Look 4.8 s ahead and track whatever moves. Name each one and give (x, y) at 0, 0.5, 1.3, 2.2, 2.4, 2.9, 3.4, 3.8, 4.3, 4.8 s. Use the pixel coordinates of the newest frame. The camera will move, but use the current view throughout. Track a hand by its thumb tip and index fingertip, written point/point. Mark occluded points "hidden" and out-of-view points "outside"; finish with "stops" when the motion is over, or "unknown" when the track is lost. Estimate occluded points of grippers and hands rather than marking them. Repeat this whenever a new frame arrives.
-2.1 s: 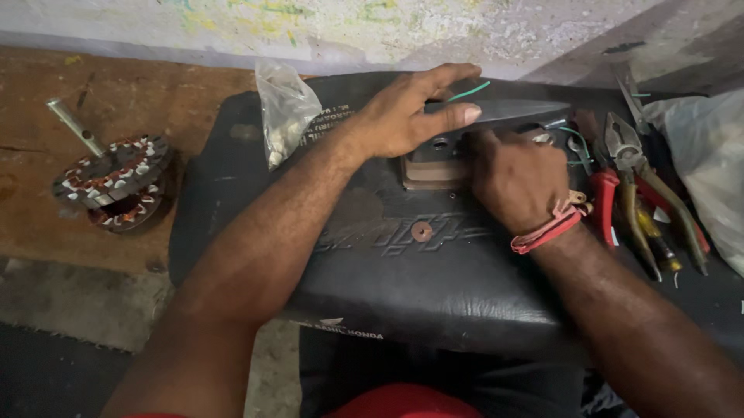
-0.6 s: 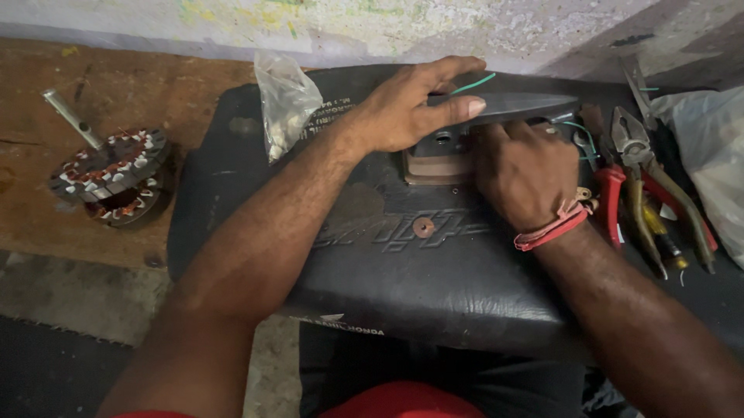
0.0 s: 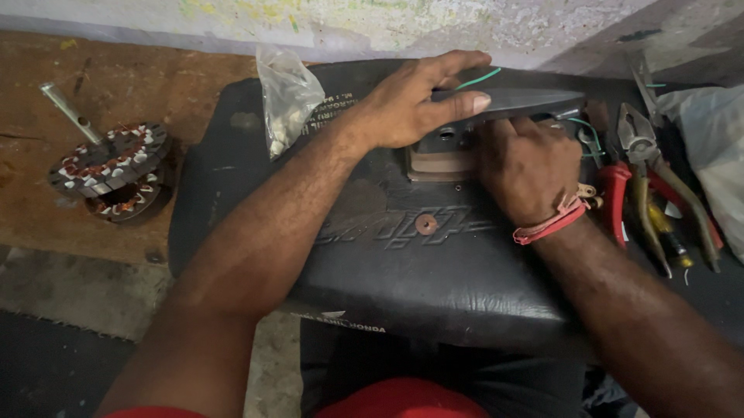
left hand: (481, 107)/(482, 61) (479, 108)/(496, 76) (477, 106)/(489, 91) (476, 108)/(491, 91) (475, 110)/(487, 98) (474, 110)/(496, 81) (476, 108)/(497, 63) stops
right hand: (482, 138)/(491, 130) (488, 143)/(499, 150) (487, 145)/(503, 150) (475, 155)/(491, 150) (483, 154)/(489, 138) (480, 153)/(491, 148) (486, 147)/(485, 124) (487, 152)/(485, 135) (484, 139)/(486, 132) (480, 140)/(487, 134)

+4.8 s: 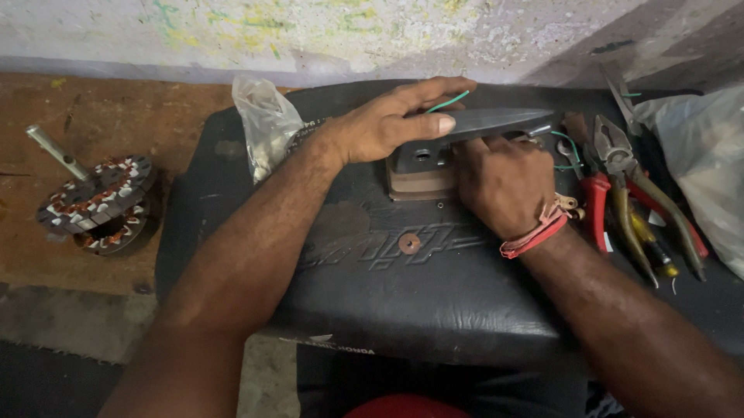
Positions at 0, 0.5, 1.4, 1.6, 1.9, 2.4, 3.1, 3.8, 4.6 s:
left hand: (450, 129)/(470, 85) (451, 128)/(469, 84) (451, 128)/(470, 85) (450, 128)/(469, 85) (452, 128)/(470, 85) (451, 128)/(472, 88) (440, 134)/(447, 52) (411, 212)/(399, 75) (410, 203)/(401, 77)
right hand: (460, 154)/(467, 149) (459, 151)/(469, 152) (461, 154)/(463, 149) (461, 162)/(463, 153) (464, 159)/(467, 150) (466, 158)/(466, 148) (619, 95)/(602, 97) (532, 164)/(546, 125) (532, 160)/(539, 129)

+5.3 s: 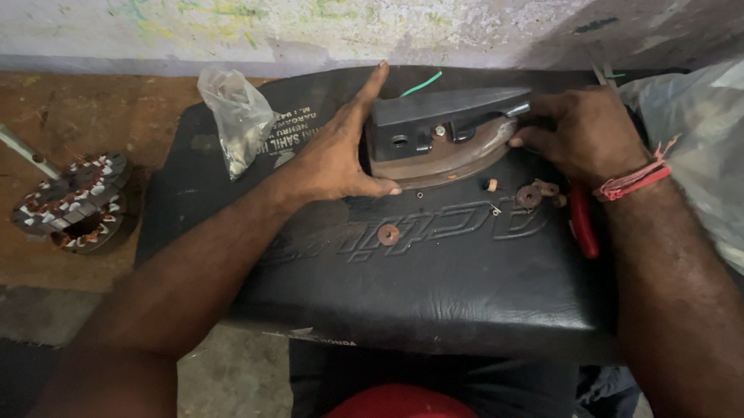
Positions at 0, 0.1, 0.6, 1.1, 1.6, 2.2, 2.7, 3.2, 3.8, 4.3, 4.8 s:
left hand: (396, 197)/(377, 65) (396, 195)/(377, 66) (394, 196)/(378, 65) (395, 195)/(379, 65) (398, 197)/(377, 60) (385, 200)/(381, 63) (377, 197)/(369, 58) (382, 187)/(377, 57) (383, 188)/(378, 60) (383, 189)/(379, 62) (398, 188)/(375, 60)

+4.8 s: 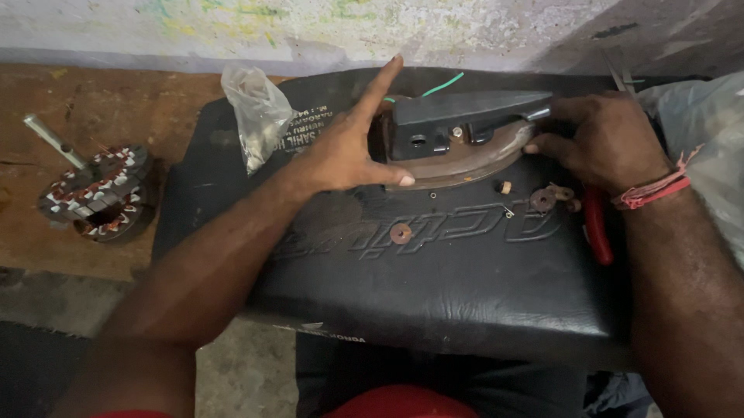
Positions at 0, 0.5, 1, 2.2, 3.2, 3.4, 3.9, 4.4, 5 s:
right hand: (532, 145)/(540, 120) (614, 95)/(637, 67) (548, 136)/(546, 116) (591, 79)/(609, 60) (458, 140)/(461, 140) (456, 140)/(455, 136) (453, 136)/(454, 132) (460, 139)/(462, 134) (457, 141)/(454, 132)

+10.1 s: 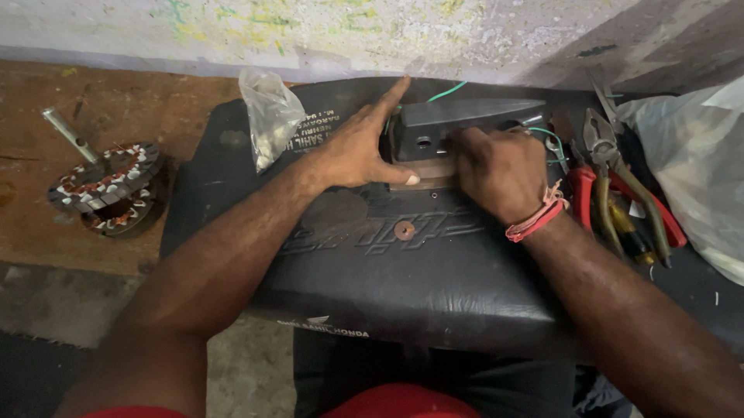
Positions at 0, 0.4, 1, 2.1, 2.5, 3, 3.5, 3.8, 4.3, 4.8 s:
iron cover with black handle: (463, 140) (463, 140) (463, 140) (463, 141) (467, 123) (351, 73) (346, 86) stops
small silver nut: hidden hidden hidden (461, 137) (466, 119) (358, 71) (353, 83) stops
left hand: (411, 185)/(402, 79) (412, 185)/(402, 77) (413, 187)/(402, 78) (432, 145)/(423, 98) (430, 124)/(422, 77) (338, 55)/(311, 25) (345, 65)/(323, 40) (339, 63)/(316, 44) (337, 75)/(313, 58) (333, 58)/(314, 23)
right hand: (461, 148)/(457, 140) (460, 149)/(458, 142) (459, 147)/(465, 146) (509, 138)/(523, 93) (521, 109)/(550, 64) (576, 89)/(587, 74) (549, 110)/(556, 98) (526, 142)/(516, 124) (561, 116)/(564, 89) (632, 91)/(663, 47)

